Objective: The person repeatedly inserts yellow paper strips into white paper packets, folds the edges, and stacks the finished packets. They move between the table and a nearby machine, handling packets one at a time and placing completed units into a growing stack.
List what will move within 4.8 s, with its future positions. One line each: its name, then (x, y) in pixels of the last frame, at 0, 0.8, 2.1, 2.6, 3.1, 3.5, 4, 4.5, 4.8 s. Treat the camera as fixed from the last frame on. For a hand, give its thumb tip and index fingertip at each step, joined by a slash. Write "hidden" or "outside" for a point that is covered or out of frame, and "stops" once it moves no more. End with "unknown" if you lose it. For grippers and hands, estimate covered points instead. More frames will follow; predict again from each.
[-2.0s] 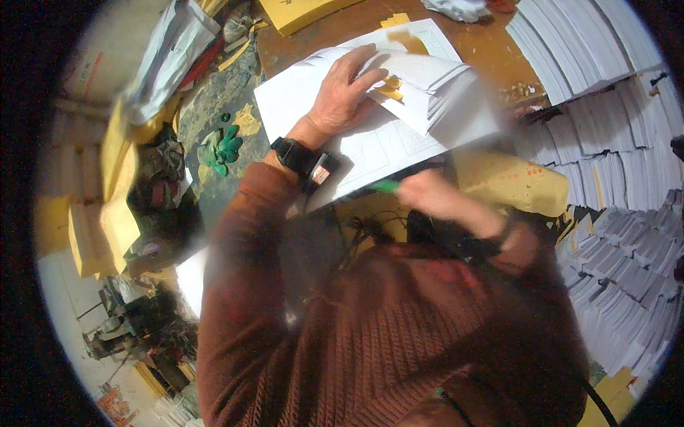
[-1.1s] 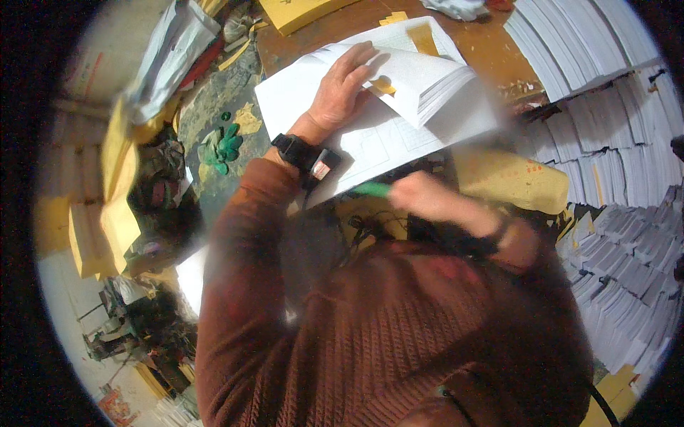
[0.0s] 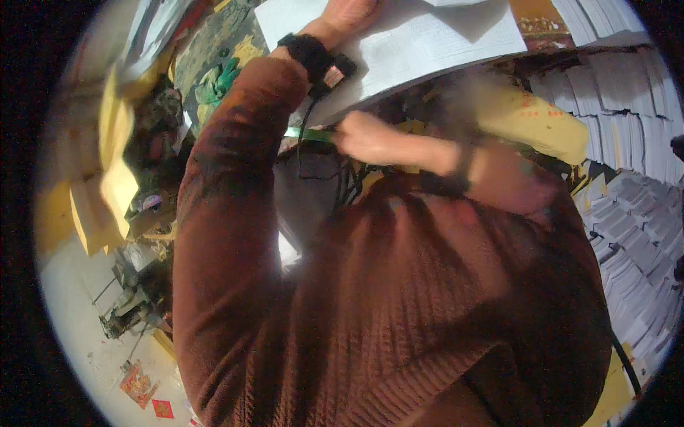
green flat stick tool: (313, 135) (589, 98) hidden hidden outside outside (523, 3) (503, 58) hidden
thick stack of white sheets: (401, 43) (405, 4) (377, 23) outside (229, 35) (234, 26) stops
stack of white sheets with yellow tabs: hidden hidden hidden (410, 65) (410, 65) (410, 65) (388, 56) (382, 58) (379, 57)
left hand: outside (487, 54)/(498, 46) (286, 61)/(300, 67) (162, 97)/(177, 80) (194, 82)/(201, 85) (226, 42)/(227, 49) outside outside outside
right hand: (339, 144)/(351, 149) (575, 115)/(572, 112) (482, 17)/(470, 28) outside outside outside (523, 34)/(521, 46) (472, 64)/(468, 79) (462, 70)/(460, 85)

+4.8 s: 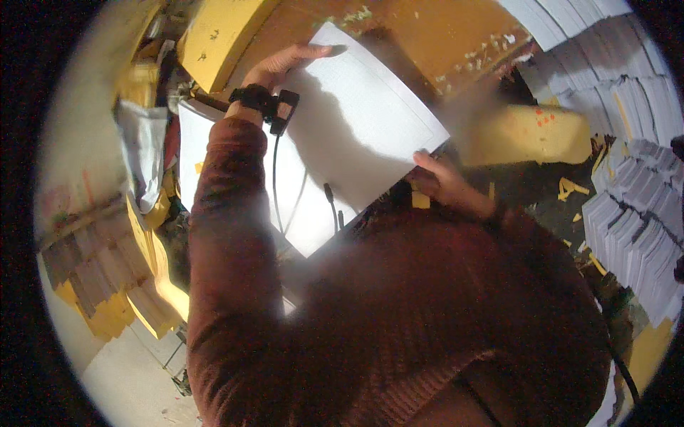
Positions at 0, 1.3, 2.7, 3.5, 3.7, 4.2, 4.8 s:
green flat stick tool: hidden hidden (377, 15) hidden hidden hidden (345, 253)
left hand: (335, 48)/(338, 51) (367, 148)/(331, 107) (315, 116)/(309, 106) (311, 129)/(291, 101) (313, 129)/(292, 101) (318, 126)/(306, 104) (322, 125)/(309, 107)
right hand: (416, 154)/(419, 170) (412, 172)/(410, 170) (387, 45)/(396, 51) (465, 114)/(479, 119) (464, 115)/(479, 120) (446, 156)/(464, 160) (363, 252)/(370, 246)

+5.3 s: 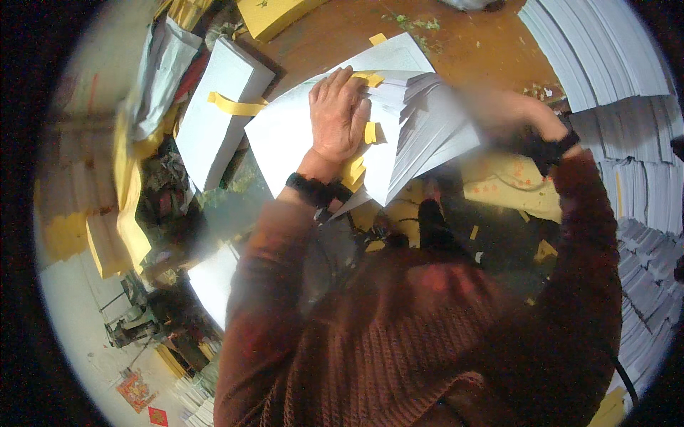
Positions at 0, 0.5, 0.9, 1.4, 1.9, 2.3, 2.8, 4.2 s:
green flat stick tool: hidden hidden hidden (430, 25) (326, 89) (344, 132) (437, 67) hidden
stack of white sheets with yellow tabs: (366, 123) (363, 129) (363, 129) (359, 131) stops
left hand: (366, 102)/(361, 80) (369, 103)/(350, 73) (369, 103)/(349, 73) (372, 101)/(349, 71) (375, 105)/(354, 75) (380, 119)/(363, 88) (378, 119)/(363, 87) (379, 122)/(345, 75)
right hand: (478, 115)/(488, 119) (454, 173)/(468, 183) (360, 220)/(362, 219) (440, 86)/(435, 102) (371, 103)/(373, 100) (389, 135)/(377, 122) (464, 85)/(477, 93) (492, 130)/(506, 137)

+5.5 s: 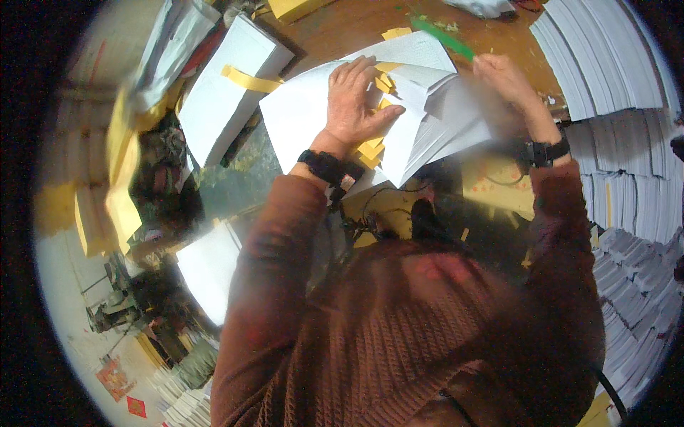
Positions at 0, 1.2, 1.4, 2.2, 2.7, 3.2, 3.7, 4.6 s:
green flat stick tool: (446, 39) (385, 51) (347, 114) (337, 198) (334, 233) (495, 151) hidden hidden
left hand: (403, 110)/(380, 72) (400, 112)/(379, 69) (399, 111)/(381, 71) (394, 111)/(382, 69) (393, 113)/(385, 81) (394, 111)/(385, 73) (390, 111)/(386, 88) (389, 111)/(378, 74)
right hand: (477, 68)/(484, 83) (423, 83)/(420, 85) (394, 120)/(386, 112) (503, 136)/(515, 145) (360, 228)/(370, 228) (503, 161)/(512, 170) (450, 164)/(456, 169) (498, 116)/(508, 126)

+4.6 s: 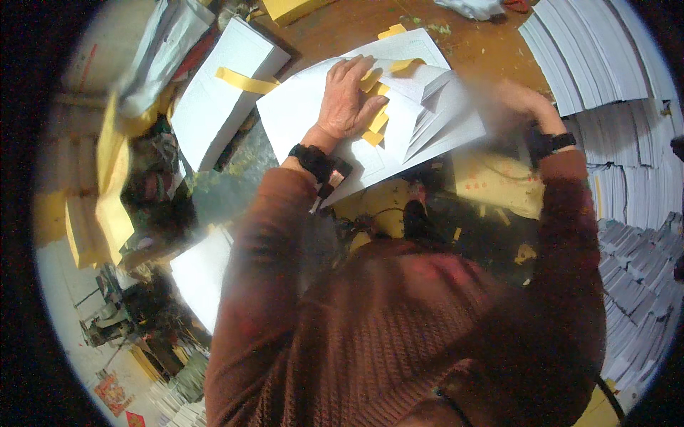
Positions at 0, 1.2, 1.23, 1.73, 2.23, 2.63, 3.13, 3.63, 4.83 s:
green flat stick tool: hidden (359, 226) (361, 214) (405, 179) hidden hidden hidden (431, 44) hidden
left hand: (386, 99)/(374, 65) (383, 98)/(377, 77) (383, 98)/(378, 77) (383, 95)/(369, 58) (380, 96)/(373, 66) (386, 103)/(379, 73) (375, 95)/(371, 56) (366, 87)/(369, 70) (367, 84)/(366, 74)
right hand: (488, 105)/(498, 114) (386, 213)/(394, 215) (399, 210)/(404, 213) (420, 188)/(425, 192) (493, 114)/(504, 123) (356, 224)/(365, 223) (493, 155)/(504, 160) (476, 81)/(474, 95) (499, 131)/(506, 144)

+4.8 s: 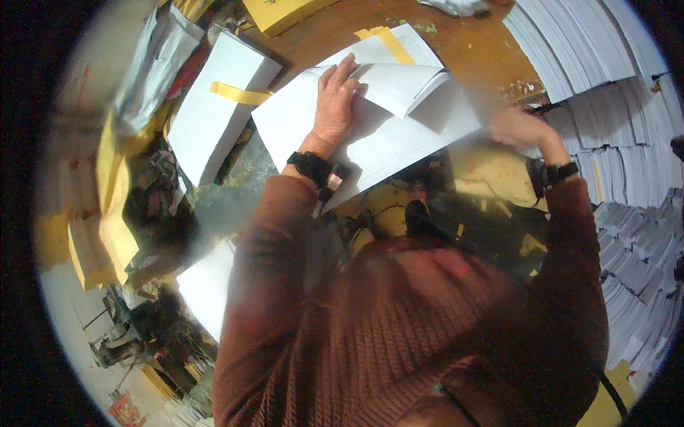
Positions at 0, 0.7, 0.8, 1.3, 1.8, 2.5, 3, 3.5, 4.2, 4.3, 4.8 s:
green flat stick tool: hidden (383, 212) (434, 88) (454, 36) stops
thick stack of white sheets: (220, 104) (220, 104) (220, 104) (226, 103) (230, 104) (276, 80) (352, 99) (349, 92) (352, 97) (351, 91) (347, 88)
stack of white sheets with yellow tabs: (368, 115) (364, 113) (376, 127) (376, 127) (376, 127) (376, 127) (376, 127) (376, 127) (372, 138) (374, 136) (380, 140)
long yellow paper strip: (238, 95) (238, 95) (238, 95) (238, 95) (238, 95) (332, 31) (454, 169) (454, 169) (449, 169) stops
left hand: (359, 91)/(358, 81) (362, 91)/(354, 63) (348, 90)/(335, 65) (188, 160)/(199, 167) (189, 154)/(198, 150) (161, 144)/(174, 131) (268, 148)/(275, 142) (268, 145)/(276, 142) (260, 152)/(265, 146) (262, 153)/(273, 145) (302, 180)/(286, 154)
right hand: (490, 126)/(498, 138) (425, 202)/(437, 203) (475, 108)/(481, 118) (366, 13)/(374, 13) (251, 56)/(261, 63) outside (438, 63)/(431, 69) (466, 55)/(455, 69) (457, 56)/(440, 60) (463, 62)/(445, 57) (460, 60)/(449, 55)

